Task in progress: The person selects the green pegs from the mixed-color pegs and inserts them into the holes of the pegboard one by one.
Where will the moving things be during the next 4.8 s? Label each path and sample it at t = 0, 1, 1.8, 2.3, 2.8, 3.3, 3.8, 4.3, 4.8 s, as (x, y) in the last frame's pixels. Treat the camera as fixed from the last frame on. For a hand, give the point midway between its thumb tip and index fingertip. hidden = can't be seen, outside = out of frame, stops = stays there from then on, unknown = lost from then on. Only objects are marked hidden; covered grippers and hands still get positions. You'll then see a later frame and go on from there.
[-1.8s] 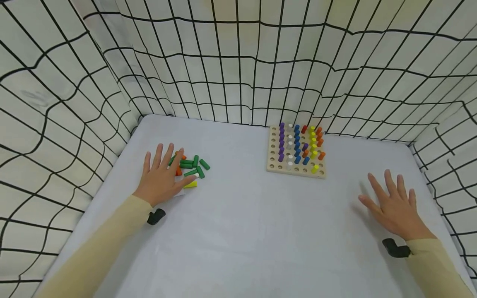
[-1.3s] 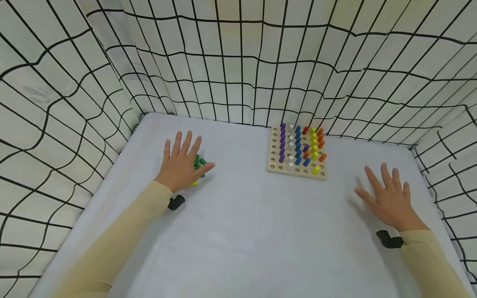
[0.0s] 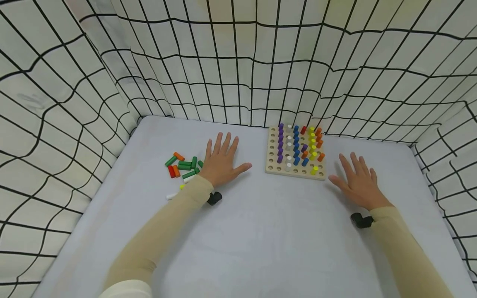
wooden pegboard with colored pegs: (296, 153) (296, 153) (296, 152) (296, 152) (296, 152) (296, 154) (293, 157) (287, 165) (282, 175)
right hand: (323, 166) (309, 162) (305, 162) unknown

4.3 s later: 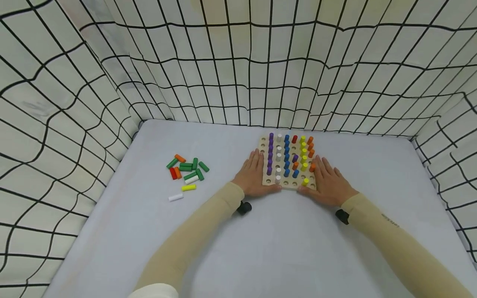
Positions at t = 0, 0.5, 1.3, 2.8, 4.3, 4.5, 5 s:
wooden pegboard with colored pegs: (287, 163) (282, 173) (273, 190) stops
left hand: (262, 169) (257, 180) unknown
right hand: (297, 174) (292, 183) (284, 204) (284, 204) (289, 203) stops

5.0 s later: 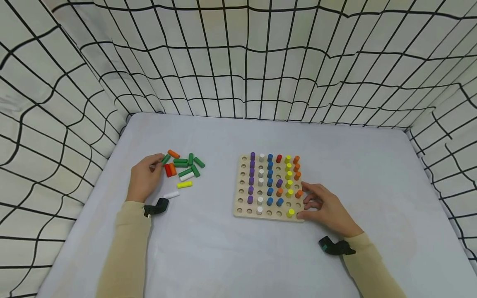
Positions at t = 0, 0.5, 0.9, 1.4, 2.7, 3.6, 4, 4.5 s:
green peg: (165, 160) (166, 162) (165, 163) (160, 159) (184, 152) (219, 154) (230, 155) (239, 155)
left hand: (154, 160) (157, 160) (157, 160) (153, 157) (178, 153) (211, 155) (222, 155) (232, 155)

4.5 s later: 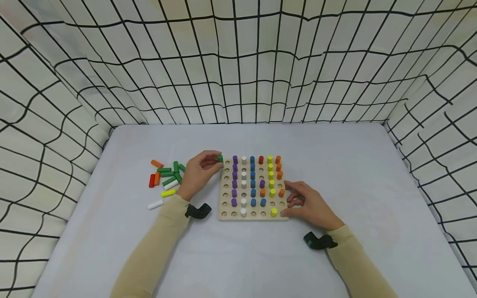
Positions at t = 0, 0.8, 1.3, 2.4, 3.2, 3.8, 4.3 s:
left hand: (213, 159) (219, 156) (219, 158) (202, 158) (179, 158) (177, 165) (183, 165)

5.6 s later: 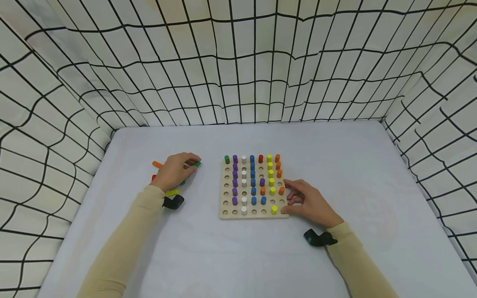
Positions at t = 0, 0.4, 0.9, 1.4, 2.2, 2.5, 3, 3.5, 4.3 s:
green peg: (196, 165) (201, 164) (211, 166) (220, 167) (225, 163) (225, 163) stops
left hand: (190, 164) (194, 164) (203, 165) (212, 169) (217, 163) stops

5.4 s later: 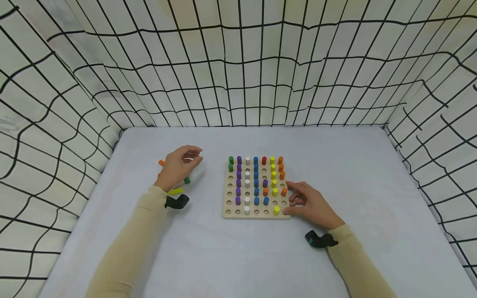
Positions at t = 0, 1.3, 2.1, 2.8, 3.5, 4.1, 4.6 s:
green peg: (186, 180) (186, 178) (195, 177) (201, 174) (209, 172) (219, 170) (225, 170)
left hand: (193, 155) (179, 171) (190, 175) (197, 174) (203, 173) (212, 172) (218, 171)

